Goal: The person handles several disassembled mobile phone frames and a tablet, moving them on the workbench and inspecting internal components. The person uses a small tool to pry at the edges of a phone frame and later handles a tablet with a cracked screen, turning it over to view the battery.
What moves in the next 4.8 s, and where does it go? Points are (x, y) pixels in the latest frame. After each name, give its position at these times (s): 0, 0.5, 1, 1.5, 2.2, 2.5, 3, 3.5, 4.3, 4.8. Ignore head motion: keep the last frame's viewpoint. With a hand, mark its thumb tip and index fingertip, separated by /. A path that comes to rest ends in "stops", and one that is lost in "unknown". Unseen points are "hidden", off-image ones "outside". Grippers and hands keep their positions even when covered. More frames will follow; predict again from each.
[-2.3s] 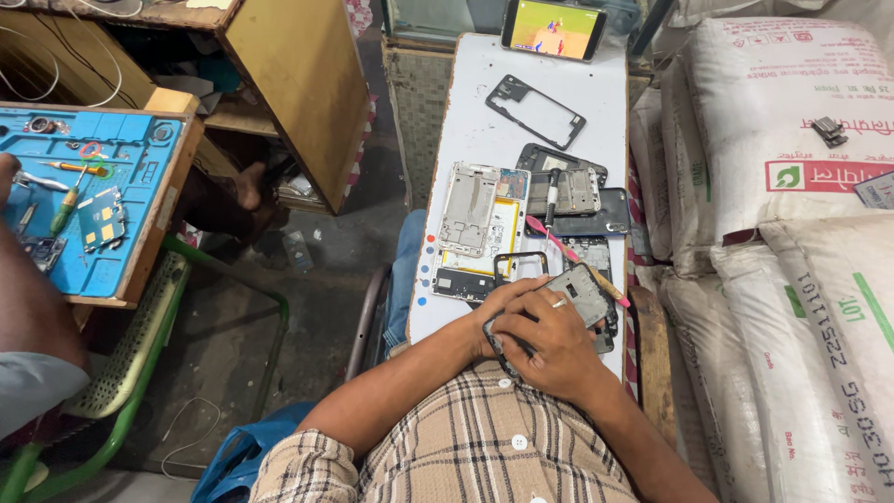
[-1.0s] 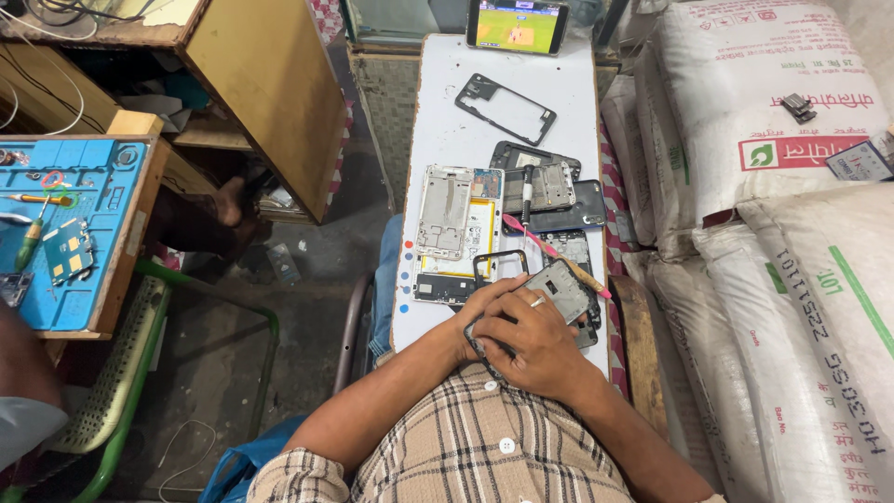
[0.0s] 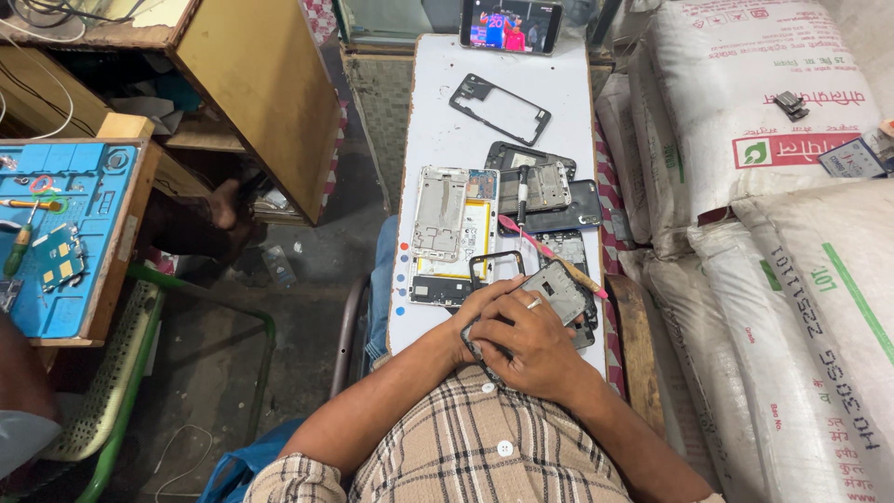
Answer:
small black pry tool: (500, 349) (501, 348) (502, 350) (505, 350) (505, 325) (506, 339) stops

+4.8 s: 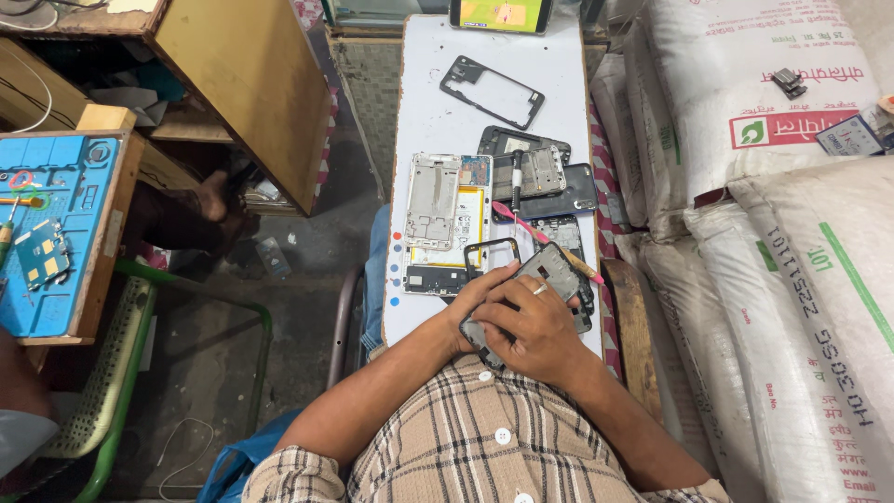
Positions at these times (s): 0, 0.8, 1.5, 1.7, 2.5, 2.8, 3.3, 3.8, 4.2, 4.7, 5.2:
grey metal phone midframe: (521, 302) (522, 299) (519, 299) (524, 306) (524, 306) (524, 306) (525, 305) (527, 301) (530, 302) (529, 309) (561, 320)
small black pry tool: (504, 333) (501, 330) (538, 297) (583, 263) (582, 264) (579, 268) (567, 286) (507, 344) (507, 336) (577, 261) (579, 266)
left hand: (516, 261)/(553, 292) (516, 260)/(564, 292) (511, 259)/(543, 273) (518, 262)/(558, 263) (515, 262)/(547, 262) (515, 263)/(546, 266) (515, 265)/(550, 283) (518, 264)/(561, 282) (520, 266)/(554, 281) (520, 265)/(556, 261) (541, 293)/(547, 249)
right hand: (485, 323)/(480, 316) (486, 329)/(475, 319) (522, 286)/(522, 276) (564, 251)/(566, 240) (565, 250)/(569, 241) (559, 253)/(564, 247) (543, 272)/(548, 263) (487, 333)/(487, 328) (491, 327)/(491, 320) (560, 250)/(563, 242) (561, 253)/(567, 243)

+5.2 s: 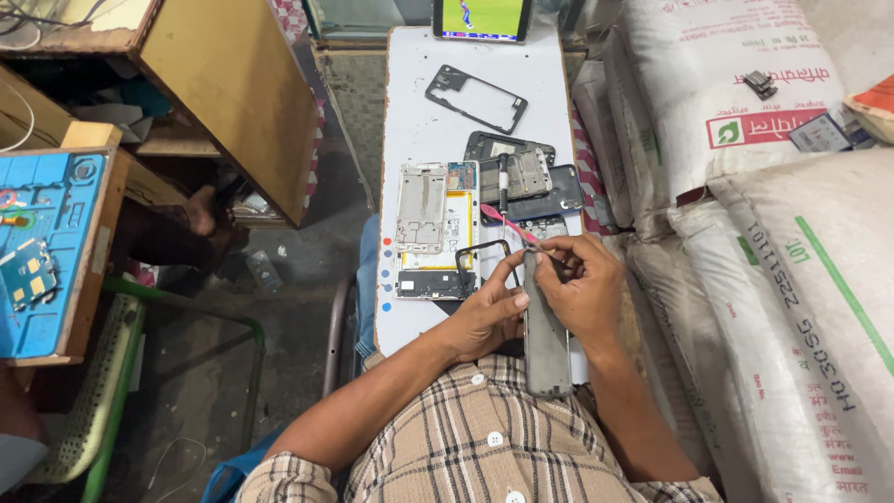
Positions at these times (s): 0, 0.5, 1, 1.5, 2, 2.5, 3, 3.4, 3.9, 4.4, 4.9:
grey metal phone midframe: (546, 321) (549, 312) (539, 309) (537, 308) (540, 311) (533, 315) (532, 317) (526, 317) stops
small black pry tool: (560, 267) (571, 261) (561, 263) (539, 296) (553, 283) (537, 295) (535, 294) (523, 296) stops
left hand: (525, 295)/(531, 252) (521, 299)/(525, 254) (509, 288)/(512, 244) (514, 293)/(524, 247) (517, 309)/(532, 251) (487, 281)/(534, 254) (491, 275)/(534, 254) (467, 260)/(532, 259) stops
right hand: (543, 256)/(548, 245) (548, 250)/(553, 247) (537, 249)/(543, 244) (516, 282)/(516, 275) (530, 267)/(534, 262) (504, 283)/(508, 274) (503, 280)/(506, 270) (498, 285)/(496, 274) stops

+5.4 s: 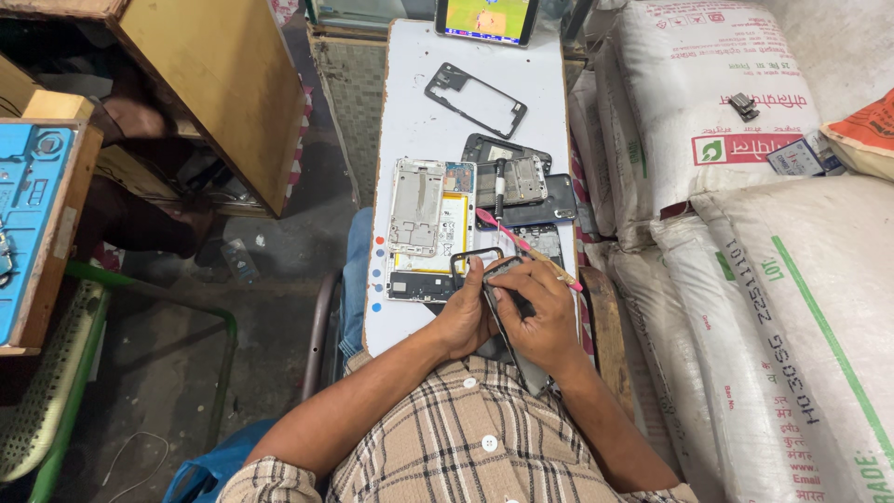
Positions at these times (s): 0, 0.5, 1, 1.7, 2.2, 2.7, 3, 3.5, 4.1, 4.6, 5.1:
small black pry tool: (520, 302) (521, 302) (520, 302) (519, 303) (519, 303) (518, 305) (521, 305) (513, 302) (514, 306) (517, 327) (578, 307)
left hand: (468, 259)/(525, 269) (470, 258)/(523, 269) (472, 257)/(526, 273) (477, 258)/(525, 269) (476, 258)/(525, 269) (473, 259)/(526, 270) (477, 260)/(526, 273) (477, 253)/(523, 266) (479, 252)/(526, 264) (479, 248)/(529, 261) (457, 250)/(496, 253)
right hand: (497, 292)/(494, 280) (497, 291)/(495, 280) (497, 290)/(496, 279) (497, 292)/(494, 281) (498, 293)/(494, 281) (496, 293)/(494, 282) (499, 295)/(497, 283) (492, 290)/(488, 278) (492, 294)/(488, 282) (494, 317)/(490, 307) (557, 295)/(556, 286)

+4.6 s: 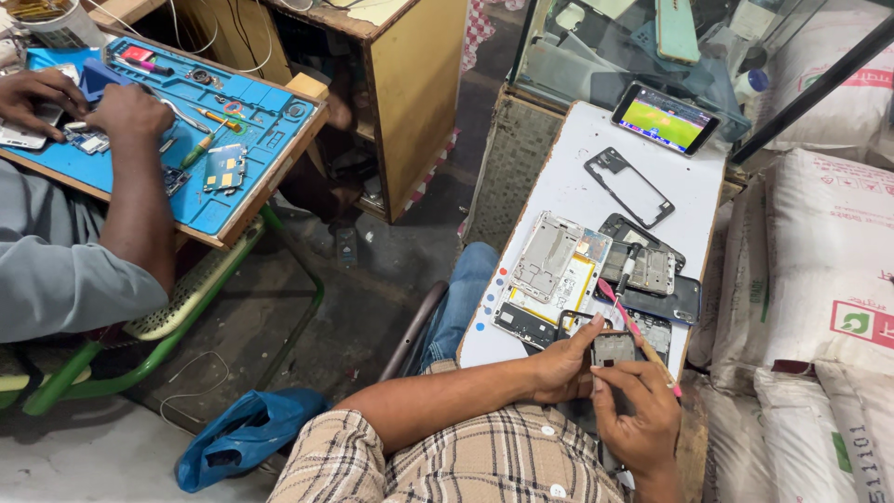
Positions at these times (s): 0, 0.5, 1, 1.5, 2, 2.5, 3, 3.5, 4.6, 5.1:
grey metal phone midframe: (617, 398) (617, 384) (590, 381) (603, 385) (585, 333) (588, 311) (590, 302) (550, 279) (547, 294) (548, 293)
small black pry tool: (620, 398) (682, 410) (673, 396) (689, 392) (665, 396) (657, 408) (648, 362) hidden (615, 330) (600, 329)
pink toothbrush: (638, 337) (638, 337) (638, 337) (638, 337) (638, 337) (638, 337) (643, 345) (655, 337) (658, 348) (658, 348)
white and silver phone frame: (546, 254) (546, 254) (546, 254) (546, 254) (546, 254) (546, 254) (531, 243) (552, 233) (571, 240) (578, 244)
opened tablet with yellow-edged battery: (555, 289) (555, 289) (555, 289) (555, 289) (555, 289) (555, 289) (557, 280) (558, 287) (576, 297) (575, 301)
dark grey phone screen panel: hidden (593, 416) (593, 416) (593, 416) (593, 416) (593, 416) (594, 379) (595, 332) (564, 384) (564, 384)
left hand: (598, 314)/(640, 347) (584, 306)/(618, 323) (567, 301)/(610, 303) (597, 358)/(651, 369) (593, 362)/(609, 298) (595, 348)/(606, 290) (603, 320)/(603, 268) (559, 278)/(549, 239) (575, 293)/(562, 240) (586, 293)/(567, 213)
right hand: (599, 379)/(600, 368) (662, 389)/(665, 380) (651, 376)/(651, 372) (663, 365)/(671, 359) (650, 380)/(661, 362) (643, 391)/(647, 379) (634, 369)/(629, 356) (634, 327)/(629, 315) (602, 347)/(615, 317) (585, 341)/(606, 301)

